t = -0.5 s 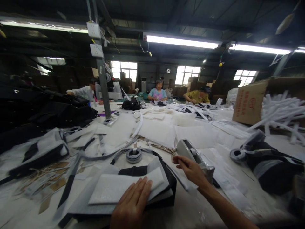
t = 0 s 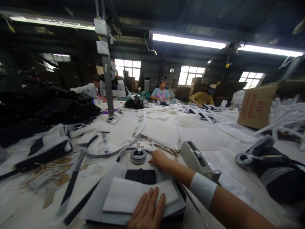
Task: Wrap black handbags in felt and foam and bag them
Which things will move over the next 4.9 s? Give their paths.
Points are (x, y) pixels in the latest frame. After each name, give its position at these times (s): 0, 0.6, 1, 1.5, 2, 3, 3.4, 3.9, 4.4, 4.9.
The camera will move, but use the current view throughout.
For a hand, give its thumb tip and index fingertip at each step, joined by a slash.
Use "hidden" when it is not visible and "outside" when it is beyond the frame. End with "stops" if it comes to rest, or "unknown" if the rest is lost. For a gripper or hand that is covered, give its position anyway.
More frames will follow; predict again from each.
white felt strip: (154, 153) (156, 148) (166, 166) (167, 187) (164, 186) (166, 186) (167, 190) (171, 193) stops
left hand: (157, 207)/(163, 194) (158, 208)/(164, 194) (159, 209)/(165, 195) (160, 211)/(166, 196) (158, 208)/(166, 195) (156, 209)/(166, 196) (156, 210)/(163, 195) (163, 219)/(171, 201) (161, 215)/(171, 199) (159, 215)/(172, 200)
right hand: (147, 160)/(149, 157) (153, 154)/(154, 154) (162, 167)/(158, 165) (182, 194)/(161, 183) (171, 182)/(158, 178) (175, 198)/(166, 195) (178, 215)/(166, 202) outside/(181, 227) outside outside

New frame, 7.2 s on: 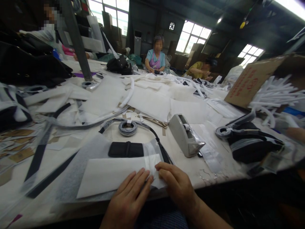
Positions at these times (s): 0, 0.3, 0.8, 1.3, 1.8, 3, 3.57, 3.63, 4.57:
piece of clear tape: hidden hidden hidden hidden hidden (195, 134) (205, 139) (204, 140) (208, 158)
left hand: (144, 193)/(154, 180) (141, 192)/(151, 181) (138, 190)/(153, 179) (137, 189)/(152, 176) (142, 192)/(153, 177) (139, 185)/(152, 172) stops
right hand: (164, 177)/(158, 178) (157, 169)/(157, 171) (155, 166)/(159, 170) (154, 166)/(157, 167) (154, 161)/(156, 156) (194, 130)/(193, 134) (209, 137)/(205, 140) (209, 138)/(205, 141) (213, 161)/(207, 159)

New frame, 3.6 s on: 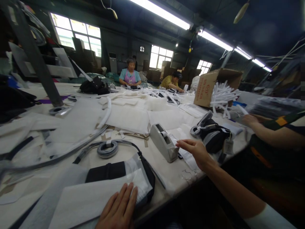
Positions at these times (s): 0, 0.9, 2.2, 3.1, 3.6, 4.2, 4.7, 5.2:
black handbag wrapped in felt and foam: (102, 196) (102, 196) (102, 196) (102, 196) (102, 196) (103, 193) (120, 182) (124, 180)
piece of clear tape: (175, 144) (183, 158) (131, 179) (134, 176) (134, 176) hidden hidden hidden
right hand: (178, 141)/(177, 144) (187, 160)/(183, 160) (133, 180)/(136, 173) (128, 158)/(126, 151) (130, 155)/(126, 151) (147, 196)/(136, 187) (157, 183)/(148, 173) (140, 217)/(127, 212)

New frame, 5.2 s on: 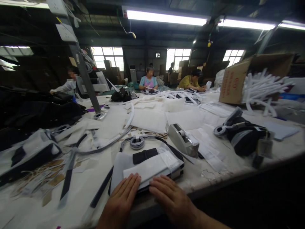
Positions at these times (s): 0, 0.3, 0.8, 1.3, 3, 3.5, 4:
black handbag wrapped in felt and foam: (147, 168) (145, 168) (147, 170) (142, 165) (142, 168) (142, 168) (136, 156)
white felt strip: hidden hidden hidden hidden (211, 150) (211, 144) (210, 203)
left hand: (126, 194)/(140, 179) (125, 193)/(140, 179) (126, 192)/(140, 179) (125, 190)/(133, 175) unknown
right hand: (160, 196)/(150, 188) (172, 178)/(164, 169) (172, 190)/(167, 184) (151, 199)/(151, 186) (199, 142)/(201, 142) (208, 135)/(208, 130) (189, 168)/(186, 159)

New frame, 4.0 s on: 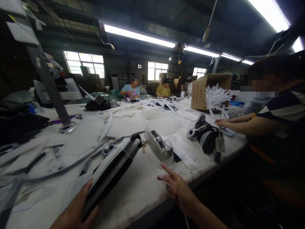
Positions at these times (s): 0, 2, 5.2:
black handbag wrapped in felt and foam: (112, 172) (102, 159) (109, 186)
white felt strip: (182, 205) (114, 199) (70, 173)
left hand: (91, 201)/(88, 180) (71, 194)/(74, 169) unknown
right hand: (163, 174)/(162, 165) (108, 181)/(102, 180) (55, 165)/(69, 164)

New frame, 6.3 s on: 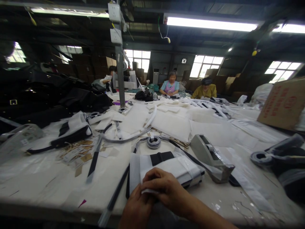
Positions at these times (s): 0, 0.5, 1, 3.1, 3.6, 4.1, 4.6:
black handbag wrapped in felt and foam: (164, 172) (164, 172) (167, 174) (164, 174) (166, 175) (167, 174) (171, 158)
white felt strip: (146, 169) (149, 176) (150, 179) (151, 184) (152, 188) (152, 186) (156, 188)
left hand: (152, 200)/(155, 190) (150, 203)/(154, 192) (148, 204)/(146, 194) (147, 199)/(153, 188) (150, 199)/(152, 184) (147, 194)/(150, 179) (150, 166)/(154, 149)
right hand: (148, 191)/(139, 190) (157, 195)/(148, 193) (157, 203)/(148, 198) unknown

